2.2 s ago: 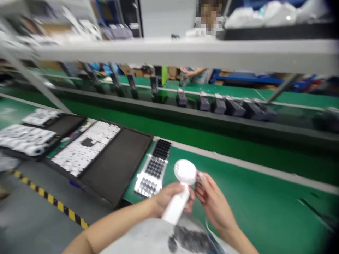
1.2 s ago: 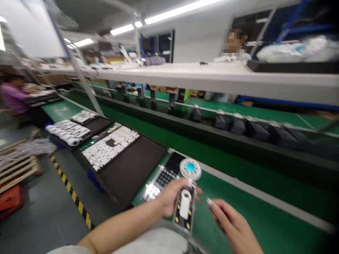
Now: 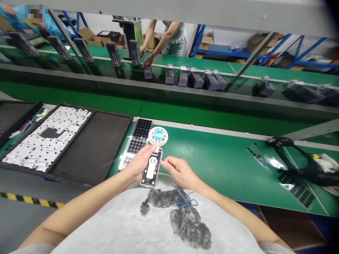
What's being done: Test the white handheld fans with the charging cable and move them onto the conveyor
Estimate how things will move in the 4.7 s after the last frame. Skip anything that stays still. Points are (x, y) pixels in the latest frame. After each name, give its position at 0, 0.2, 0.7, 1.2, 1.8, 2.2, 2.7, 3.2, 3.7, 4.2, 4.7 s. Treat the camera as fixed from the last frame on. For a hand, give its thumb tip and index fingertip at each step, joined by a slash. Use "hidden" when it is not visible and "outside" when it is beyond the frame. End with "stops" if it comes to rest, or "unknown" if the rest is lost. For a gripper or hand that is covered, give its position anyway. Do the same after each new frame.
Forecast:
white handheld fan: (155, 156) (154, 157) (155, 155) (159, 163) (138, 159) (118, 141) (131, 144) (132, 144) (132, 143) (143, 142) (157, 154)
white charging cable: (163, 163) (162, 164) (165, 160) (168, 167) (144, 165) (166, 149) (149, 154) (148, 152) (151, 143) (168, 135) (180, 155)
round black sticker: hidden hidden hidden hidden hidden hidden hidden hidden (144, 145) (153, 143) (159, 160)
left hand: (159, 144)/(160, 152) (158, 145)/(160, 151) (159, 150)/(161, 148) (161, 153)/(169, 159) (136, 149)/(147, 155) (114, 135)/(125, 137) (130, 138)/(136, 141) (131, 138)/(136, 142) (130, 137)/(135, 141) (141, 127)/(152, 137) (155, 135)/(168, 145)
right hand: (162, 162)/(166, 172) (163, 162)/(167, 171) (164, 163)/(166, 168) (166, 169)/(166, 179) (142, 164)/(143, 173) (159, 150)/(164, 155) (146, 155)/(145, 154) (144, 155)/(145, 155) (144, 144)/(147, 147) (154, 139)/(158, 144) (164, 156)/(162, 161)

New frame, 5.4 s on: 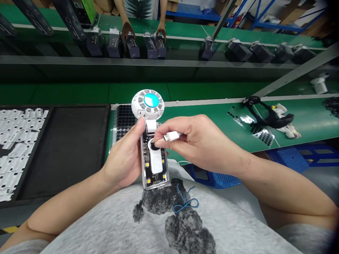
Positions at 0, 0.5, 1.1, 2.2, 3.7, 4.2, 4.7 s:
white handheld fan: (152, 138) (151, 138) (150, 139) (164, 156) (193, 115) (205, 87) (207, 83)
white charging cable: (173, 136) (173, 141) (172, 140) (187, 167) (205, 134) (212, 118) (215, 118)
round black sticker: (155, 145) (153, 148) (152, 149) (165, 160) hidden (196, 83) (204, 80)
left hand: (144, 118)/(160, 117) (143, 119)/(158, 116) (142, 120)/(157, 117) (164, 147)/(177, 139) (201, 117)/(199, 115) (196, 63)/(194, 67) (214, 48)/(209, 53)
right hand: (158, 140)/(156, 147) (156, 143)/(155, 148) (153, 149)/(159, 152) (164, 126)/(161, 120) (196, 95)/(188, 103) (210, 100)/(223, 91) (208, 108)/(212, 96)

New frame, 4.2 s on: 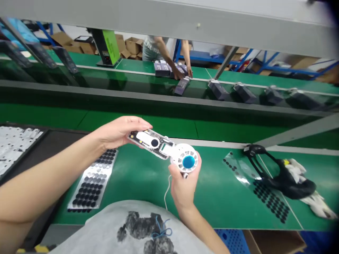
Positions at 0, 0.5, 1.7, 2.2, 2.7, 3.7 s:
white handheld fan: (164, 149) (162, 148) (150, 130) hidden hidden (192, 203)
white charging cable: (168, 189) (169, 191) hidden hidden (204, 207) outside
left hand: (151, 127)/(152, 128) (161, 121)/(159, 123) (151, 131)/(149, 133) unknown
right hand: (169, 165)/(192, 152) (161, 176)/(179, 155) unknown

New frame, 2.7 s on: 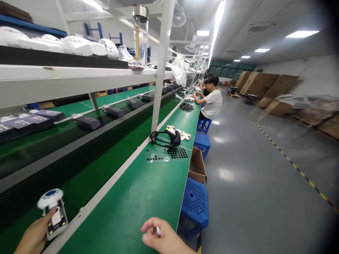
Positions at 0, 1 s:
white charging cable: (158, 231) outside
right hand: (138, 240)/(143, 233) outside

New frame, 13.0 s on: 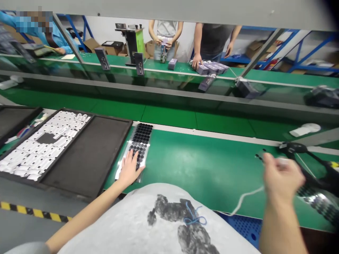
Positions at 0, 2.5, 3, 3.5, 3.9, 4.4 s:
white charging cable: (260, 189) hidden hidden (201, 165) (198, 169) (197, 172)

